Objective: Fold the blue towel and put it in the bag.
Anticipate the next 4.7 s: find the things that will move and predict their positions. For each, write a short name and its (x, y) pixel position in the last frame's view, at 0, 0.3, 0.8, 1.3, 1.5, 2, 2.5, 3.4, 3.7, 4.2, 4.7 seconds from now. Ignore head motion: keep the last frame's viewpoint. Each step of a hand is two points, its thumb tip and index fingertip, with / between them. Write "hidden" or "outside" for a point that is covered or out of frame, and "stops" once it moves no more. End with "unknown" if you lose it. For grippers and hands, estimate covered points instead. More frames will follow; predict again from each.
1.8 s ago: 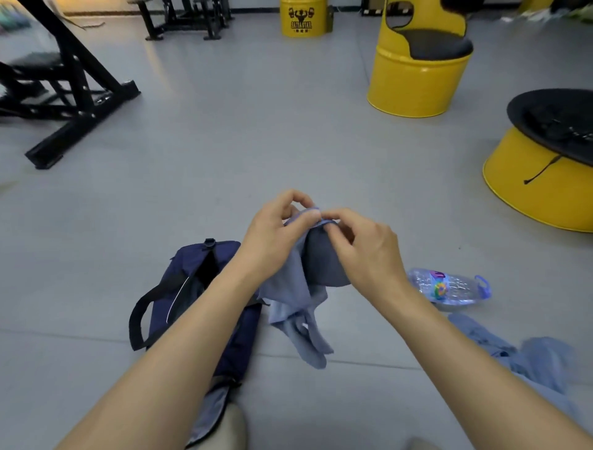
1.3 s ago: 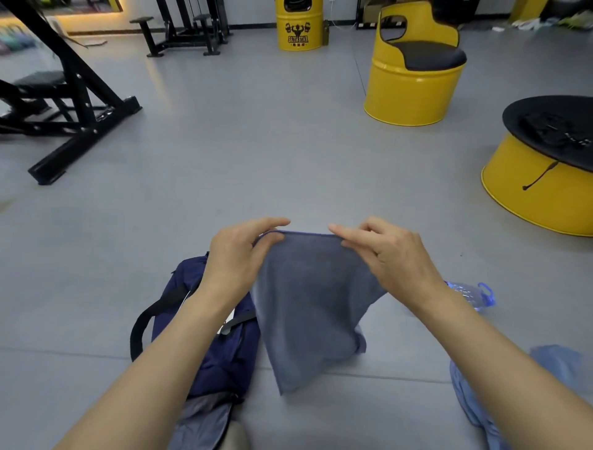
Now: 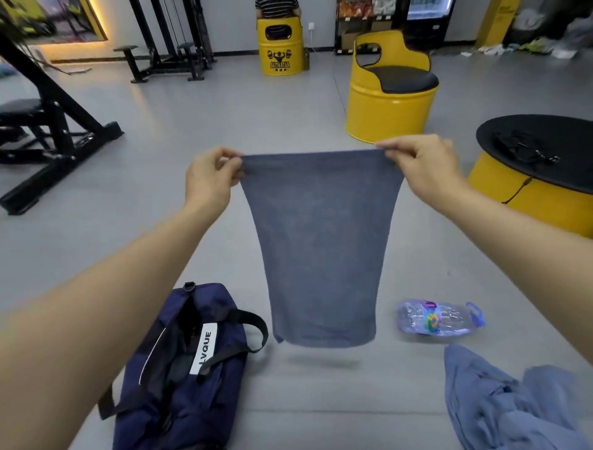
blue towel: (322, 241) (325, 200) (325, 320) (320, 378) (320, 371) (319, 362) (319, 358) (327, 414) (327, 422) (326, 431) (324, 413)
left hand: (233, 164)/(242, 162) (228, 148)/(238, 147) (263, 359)/(268, 362) outside (291, 383)/(296, 377) (296, 290)/(300, 279) (287, 288)/(286, 284) (284, 408)/(281, 405) outside (305, 405)/(308, 378) (302, 376)/(297, 350)
right hand: (389, 151)/(377, 146) (415, 134)/(399, 125) (387, 367)/(374, 357) outside (361, 407)/(356, 403) (341, 294)/(340, 281) (345, 292)/(340, 284) (393, 418)/(388, 409) outside (355, 403)/(348, 386) (360, 369)/(359, 348)

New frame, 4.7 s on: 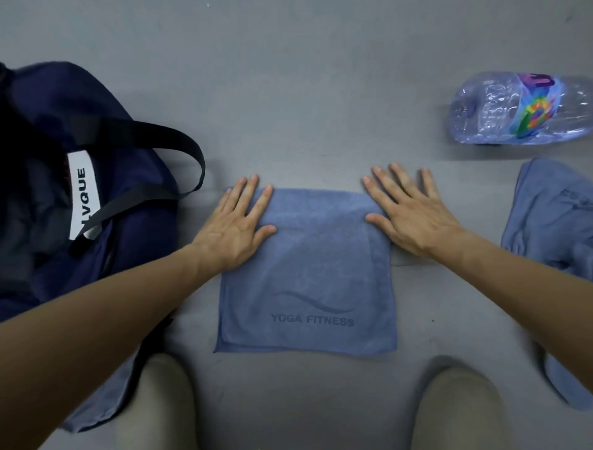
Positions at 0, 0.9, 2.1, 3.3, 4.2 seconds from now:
blue towel: (309, 271) (310, 253) (312, 268) (299, 227) (312, 199)
left hand: (273, 225)/(265, 186) (242, 197)/(252, 190) (241, 321)/(258, 301) (291, 324)/(300, 285) (280, 269)/(290, 259)
right hand: (370, 211)/(370, 177) (381, 197)/(359, 187) (410, 313)/(402, 299) (355, 318)/(330, 291) (334, 260)/(326, 252)

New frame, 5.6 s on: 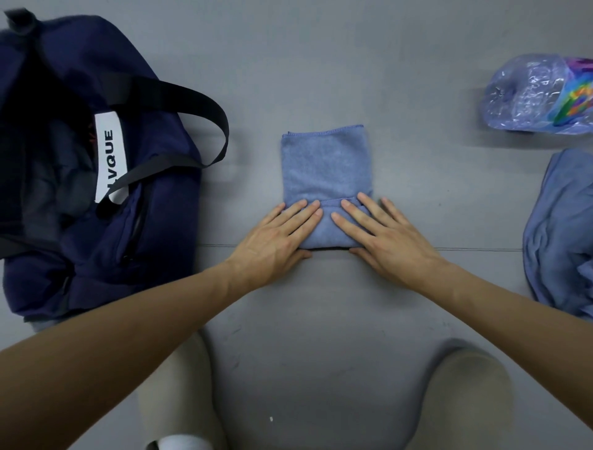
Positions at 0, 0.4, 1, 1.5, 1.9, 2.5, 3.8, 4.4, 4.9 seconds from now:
blue towel: (327, 187) (326, 191) (321, 194) (320, 208) (320, 216) (309, 214) (44, 142) (11, 144) (23, 130)
navy duffel bag: (97, 169) (97, 169) (97, 169) (97, 169) (97, 169) (97, 169) (160, 187) (161, 194) (187, 193)
left hand: (309, 252)/(315, 209) (307, 223)/(314, 192) (310, 228)/(319, 203) (301, 224)/(309, 184) (298, 200)/(297, 167) (284, 230)/(276, 188) (5, 194)/(11, 172) outside outside
right hand: (352, 242)/(340, 210) (350, 227)/(343, 192) (349, 243)/(338, 198) (348, 231)/(338, 194) (346, 216)/(320, 191) (323, 233)/(315, 195) (69, 164)/(18, 107) (34, 154)/outside (23, 160)/(6, 104)

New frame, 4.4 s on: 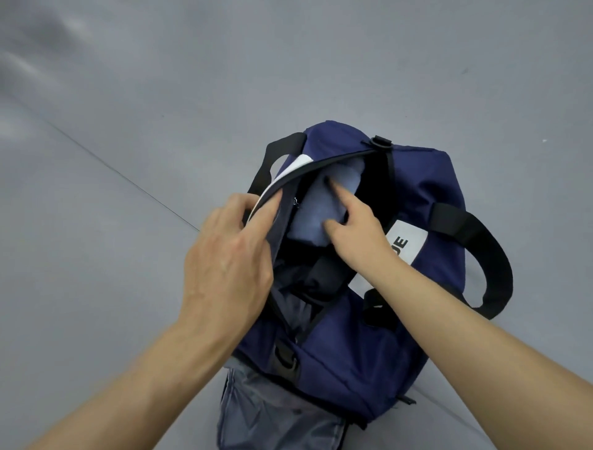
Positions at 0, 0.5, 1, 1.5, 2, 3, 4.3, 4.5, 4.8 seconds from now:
blue towel: (320, 204) (325, 193) (333, 206) (333, 206) hidden hidden hidden hidden hidden
navy duffel bag: (347, 274) (354, 277) (339, 273) (309, 228) stops
left hand: (247, 239)/(275, 188) (268, 243)/(281, 192) (318, 248)/(318, 194) outside outside outside unknown
right hand: (331, 220)/(328, 171) (309, 214)/(327, 169) (341, 234)/(350, 185) outside outside outside unknown

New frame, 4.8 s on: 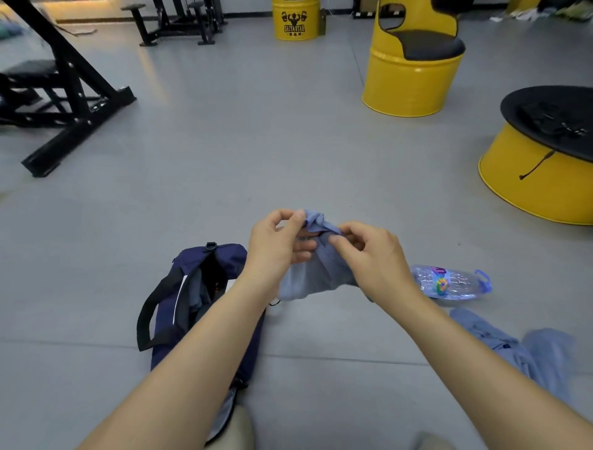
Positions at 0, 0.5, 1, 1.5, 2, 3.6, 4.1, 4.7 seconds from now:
blue towel: (317, 263) (339, 305) (338, 309) (337, 302) (329, 297) (357, 163) (341, 258) (332, 319)
left hand: (302, 211)/(306, 219) (330, 232)/(330, 224) (336, 232)/(334, 234) (309, 238)/(318, 239) (298, 241)/(322, 246) (265, 138)/(271, 139) unknown
right hand: (334, 235)/(330, 241) (345, 233)/(334, 240) (335, 238)/(328, 220) (367, 227)/(350, 228) (358, 240)/(343, 229) (470, 139)/(458, 134) unknown

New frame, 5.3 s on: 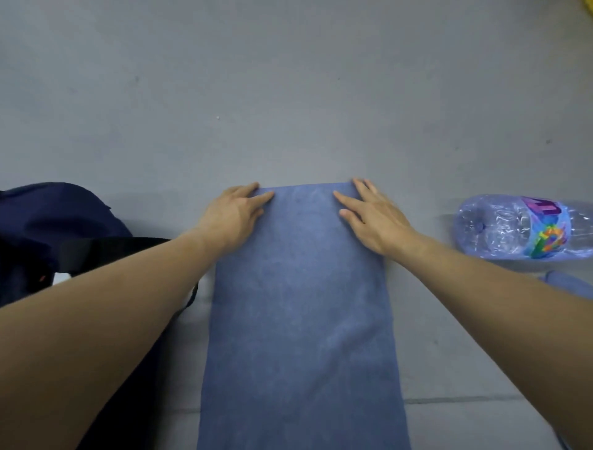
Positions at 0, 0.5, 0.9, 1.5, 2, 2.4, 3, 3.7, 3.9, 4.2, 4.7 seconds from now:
blue towel: (304, 320) (304, 319) (318, 354) outside (314, 440) (311, 433) (321, 362) (320, 362) (317, 349) (310, 359) (307, 389)
left hand: (257, 210)/(267, 193) (244, 202)/(248, 199) (221, 178)/(228, 175) outside outside (287, 382)/(285, 331) (261, 290)/(269, 261) (238, 283)/(250, 265) (227, 269)/(235, 254) (207, 315)/(205, 305) (237, 444)/(236, 402)
right hand: (344, 209)/(339, 190) (359, 204)/(338, 198) (404, 176)/(373, 158) outside outside (363, 395)/(362, 328) (377, 294)/(365, 270) (399, 284)/(382, 264) (404, 272)/(391, 263) (415, 323)/(403, 313) (388, 434)/(377, 399)

